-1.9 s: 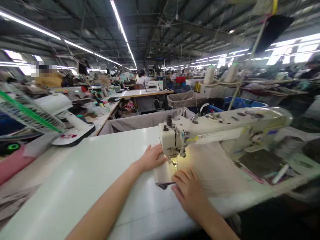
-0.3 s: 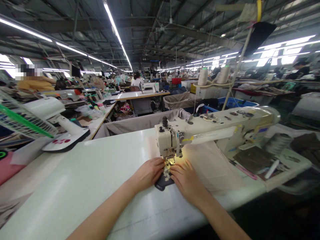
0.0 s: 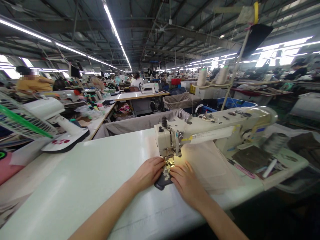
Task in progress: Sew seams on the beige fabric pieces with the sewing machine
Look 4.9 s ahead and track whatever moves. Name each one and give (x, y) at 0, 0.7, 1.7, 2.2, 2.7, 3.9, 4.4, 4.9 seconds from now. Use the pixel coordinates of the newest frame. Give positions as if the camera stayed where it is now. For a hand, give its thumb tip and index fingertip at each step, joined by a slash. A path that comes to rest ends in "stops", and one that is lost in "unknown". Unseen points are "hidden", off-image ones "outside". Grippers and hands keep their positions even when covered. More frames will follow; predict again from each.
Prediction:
beige fabric piece: (154, 151) (153, 149) (146, 183) (146, 183) (147, 167) (152, 177) (154, 179) (147, 178)
left hand: (163, 169)/(169, 165) (163, 167)/(167, 163) (165, 176)/(169, 177) (170, 187)/(174, 185) (165, 168)/(168, 168) (138, 173)/(137, 175) (148, 177)/(152, 177) (167, 179)/(171, 173)
right hand: (173, 177)/(167, 175) (173, 177)/(167, 175) (171, 180)/(168, 179) (174, 182)/(169, 180) (171, 173)/(167, 173) (180, 190)/(168, 188) (180, 188)/(171, 190) (179, 186)/(169, 187)

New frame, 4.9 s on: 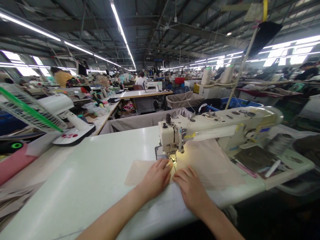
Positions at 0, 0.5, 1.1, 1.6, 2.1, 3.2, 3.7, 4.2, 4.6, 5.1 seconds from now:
beige fabric piece: (150, 173) (150, 172) (150, 172) (151, 161) (150, 155) (169, 195) (168, 179) (165, 171) (150, 143) (150, 143)
beige fabric piece: (206, 163) (206, 163) (206, 163) (206, 163) (206, 163) (206, 163) (206, 163) (198, 161) (197, 161) (196, 164)
left hand: (168, 175)/(173, 169) (169, 173)/(173, 167) (170, 182)/(173, 181) (168, 171)/(169, 174) (165, 166)/(170, 163) (169, 178)/(175, 177) (166, 166)/(171, 165) (169, 192)/(175, 182) (161, 167)/(163, 165) (183, 175)/(187, 171)
right hand: (180, 181)/(170, 182) (180, 179)/(170, 180) (180, 182)/(170, 182) (176, 171)/(167, 170) (177, 171)/(168, 170) (175, 179)/(171, 179) (173, 168)/(170, 167) (193, 172)/(185, 170) (191, 172)/(188, 175) (192, 172)/(190, 176)

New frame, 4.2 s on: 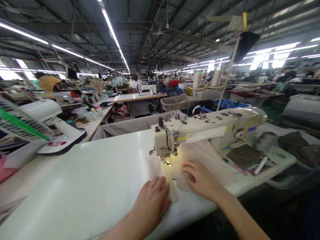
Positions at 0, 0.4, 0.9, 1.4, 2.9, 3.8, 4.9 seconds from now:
beige fabric piece: (160, 175) (144, 146) stops
beige fabric piece: (193, 163) (192, 162) (191, 165) (183, 179) (147, 198) (148, 200) (146, 204)
left hand: (165, 196)/(170, 185) (157, 171)/(158, 169) (178, 177)/(182, 173) (171, 186)/(179, 178) (127, 202)/(125, 206) (128, 203)/(125, 210) (122, 199)/(121, 195)
right hand: (188, 174)/(180, 173) (186, 174)/(183, 177) (187, 173)/(185, 178) (184, 203)/(180, 196) (169, 189)/(164, 189) (169, 190)/(164, 191) (169, 189)/(167, 194)

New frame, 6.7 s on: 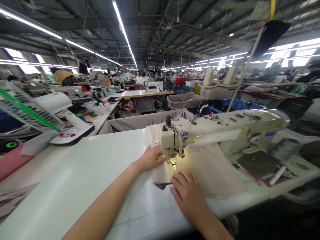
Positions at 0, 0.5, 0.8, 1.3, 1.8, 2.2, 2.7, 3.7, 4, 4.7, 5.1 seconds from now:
beige fabric piece: (162, 167) (162, 166) (162, 163) (159, 155) (158, 149) (158, 149) (145, 181) (146, 169) (147, 162) (147, 164) (142, 174)
left hand: (166, 158)/(169, 153) (164, 157)/(168, 153) (166, 172)/(166, 176) (168, 174)/(170, 177) (166, 169)/(171, 167) (165, 169)/(170, 166) (168, 190)/(170, 188) (166, 174)/(169, 174) (165, 167)/(168, 165) (164, 167)/(167, 164) (158, 180)/(164, 177)
right hand: (173, 186)/(169, 183) (173, 184)/(169, 182) (173, 185)/(169, 181) (170, 175)/(167, 173) (172, 177)/(168, 173) (172, 177)/(167, 172) (172, 184)/(168, 181) (171, 172)/(169, 171) (171, 170)/(170, 169) (172, 182)/(167, 181) (174, 184)/(169, 182)

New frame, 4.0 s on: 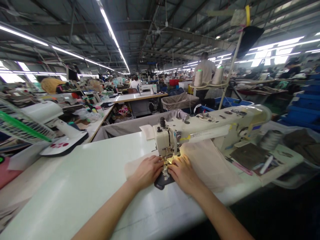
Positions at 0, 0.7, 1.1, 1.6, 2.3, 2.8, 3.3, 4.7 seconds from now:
beige fabric piece: (145, 165) (146, 166) (140, 178) (152, 186) (147, 185) (147, 181) (147, 180) (145, 161)
left hand: (163, 168)/(167, 166) (163, 168)/(165, 165) (157, 181)/(163, 178) (133, 183)/(132, 185) (169, 184)/(172, 177) (169, 182)/(172, 176) (168, 180)/(172, 173) (164, 170)/(169, 167)
right hand: (170, 171)/(168, 170) (171, 182)/(166, 182) (173, 184)/(168, 183) (184, 187)/(170, 182) (180, 187)/(170, 189) (179, 186)/(170, 186) (179, 185)/(169, 184) (175, 176)/(167, 175)

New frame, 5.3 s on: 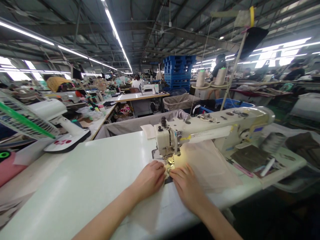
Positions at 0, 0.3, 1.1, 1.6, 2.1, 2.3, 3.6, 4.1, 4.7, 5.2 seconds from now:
beige fabric piece: (151, 193) (173, 200) (164, 180) (165, 179) (153, 179) (152, 176) hidden hidden hidden hidden
beige fabric piece: (203, 165) (203, 165) (203, 165) (203, 165) (198, 164) (197, 163) (187, 174) (150, 208) (150, 197) (151, 191)
left hand: (165, 175)/(168, 176) (167, 182)/(171, 182) (164, 167)/(165, 169) (163, 169)/(166, 165) (158, 199)/(159, 178) (159, 204)/(161, 190) (173, 187)/(185, 182) (124, 230)/(139, 216) (131, 204)/(136, 211) (133, 195)/(134, 200)
right hand: (174, 178)/(167, 176) (174, 182)/(168, 182) (169, 171)/(166, 173) (171, 172)/(167, 173) (193, 178)/(189, 174) (193, 176)/(189, 175) (191, 198)/(182, 195) (178, 218)/(168, 213) (173, 199)/(172, 205) (175, 190)/(177, 190)

